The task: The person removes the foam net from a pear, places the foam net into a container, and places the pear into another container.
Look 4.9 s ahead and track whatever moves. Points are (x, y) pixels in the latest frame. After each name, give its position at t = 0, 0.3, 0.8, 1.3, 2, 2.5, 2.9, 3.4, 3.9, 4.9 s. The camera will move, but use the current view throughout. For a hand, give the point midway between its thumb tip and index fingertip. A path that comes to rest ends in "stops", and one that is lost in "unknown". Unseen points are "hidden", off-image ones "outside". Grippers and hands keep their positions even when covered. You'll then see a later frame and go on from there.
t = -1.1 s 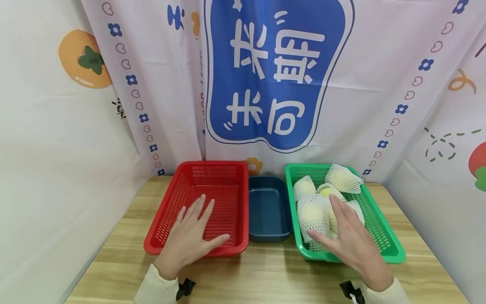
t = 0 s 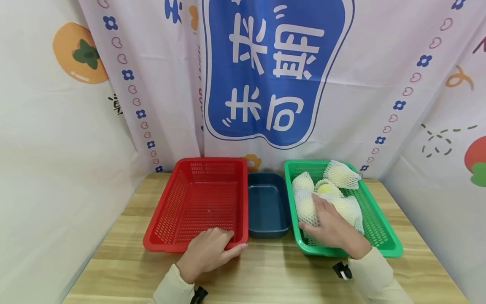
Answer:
yellow pear: (308, 210) (308, 210) (306, 209) (305, 209) (312, 197) (300, 203) (283, 231) (269, 269) (266, 277) (272, 276)
white foam net: (307, 213) (307, 213) (303, 211) (303, 210) (309, 196) (297, 201) (280, 229) (265, 267) (263, 276) (270, 276)
left hand: (232, 249) (231, 249) (231, 249) (231, 249) (231, 249) (231, 249) (231, 249) (230, 249) (230, 249) (236, 280)
right hand: (299, 207) (300, 210) (298, 212) (299, 210) (304, 195) (291, 201) (272, 228) (259, 266) (258, 274) (264, 272)

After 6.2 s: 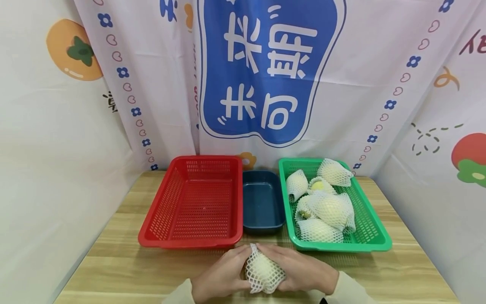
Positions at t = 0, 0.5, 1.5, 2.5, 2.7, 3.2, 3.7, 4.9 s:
yellow pear: (264, 270) (263, 269) (255, 267) stops
white foam net: (264, 270) (265, 271) (264, 269) (284, 269) (294, 269) (305, 253) (280, 200) (253, 199)
right hand: (257, 265) (256, 264) (261, 260) (287, 265) (293, 266) (303, 248) (281, 201) (252, 197)

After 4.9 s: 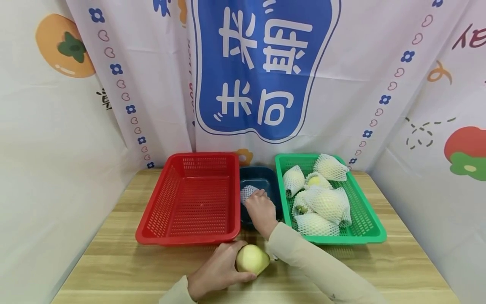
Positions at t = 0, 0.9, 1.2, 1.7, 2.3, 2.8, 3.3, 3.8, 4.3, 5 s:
yellow pear: (252, 260) (252, 260) (251, 260) (251, 260) (252, 259) (255, 263) (258, 272) (231, 219) (218, 214) (218, 223)
white foam net: (250, 196) (250, 206) stops
left hand: (247, 262) (247, 261) (247, 261) (246, 261) (246, 260) (252, 263) (255, 274) (233, 222) (216, 213) (217, 223)
right hand: (249, 193) (241, 214) (250, 201) (280, 218) (283, 237) stops

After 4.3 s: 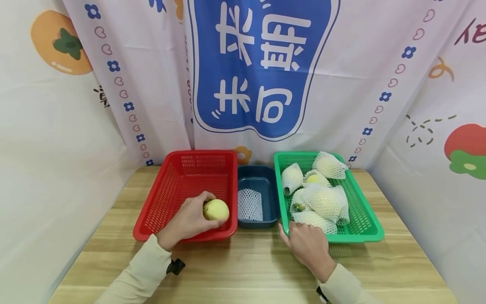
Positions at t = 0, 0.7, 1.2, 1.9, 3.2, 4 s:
left hand: (213, 211) (214, 221) (214, 218) (226, 235) stops
right hand: (281, 233) (282, 233) (282, 233) (282, 233) (280, 228) (314, 195)

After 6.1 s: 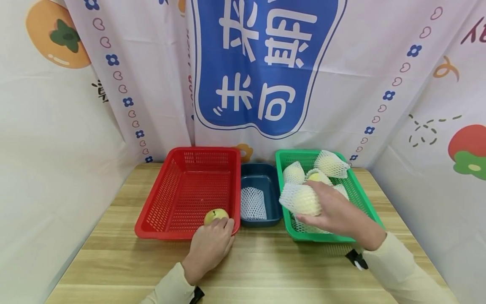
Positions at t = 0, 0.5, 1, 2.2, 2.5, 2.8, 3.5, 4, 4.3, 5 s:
yellow pear: (306, 201) (280, 232) (263, 256) (262, 261) (263, 261) (262, 260) (260, 259) (264, 259) (264, 258) (259, 260)
white foam net: (301, 199) (274, 230) (257, 255) (258, 260) (259, 260) (258, 260) (262, 259) (261, 259) (264, 258) (260, 261)
left hand: (226, 232) (226, 232) (226, 231) (230, 264) (236, 262) (238, 257) (252, 258) (248, 257) (253, 254) (242, 260)
right hand: (294, 200) (267, 230) (250, 254) (251, 260) (251, 260) (251, 259) (249, 257) (254, 256) (254, 256) (254, 260)

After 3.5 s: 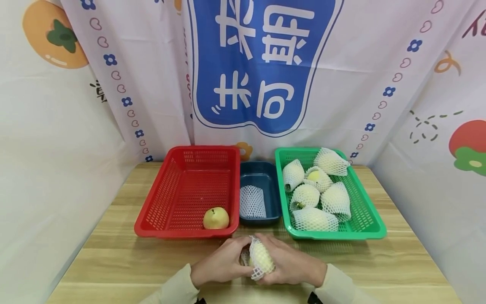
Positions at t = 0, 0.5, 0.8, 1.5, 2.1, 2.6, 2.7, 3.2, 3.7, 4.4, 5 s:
yellow pear: (259, 258) (263, 257) (263, 257) (258, 259) (250, 260) (240, 257) stops
white foam net: (261, 258) (261, 258) (263, 257) (259, 260) (259, 262) (267, 262) (272, 261) (289, 251) (276, 212) (261, 186) (263, 189)
left hand: (251, 257) (247, 255) (252, 253) (241, 258) (245, 262) (239, 258) stops
right hand: (248, 256) (253, 255) (253, 254) (253, 258) (251, 258) (264, 261) (268, 260) (288, 247) (277, 210) (263, 200) (251, 205)

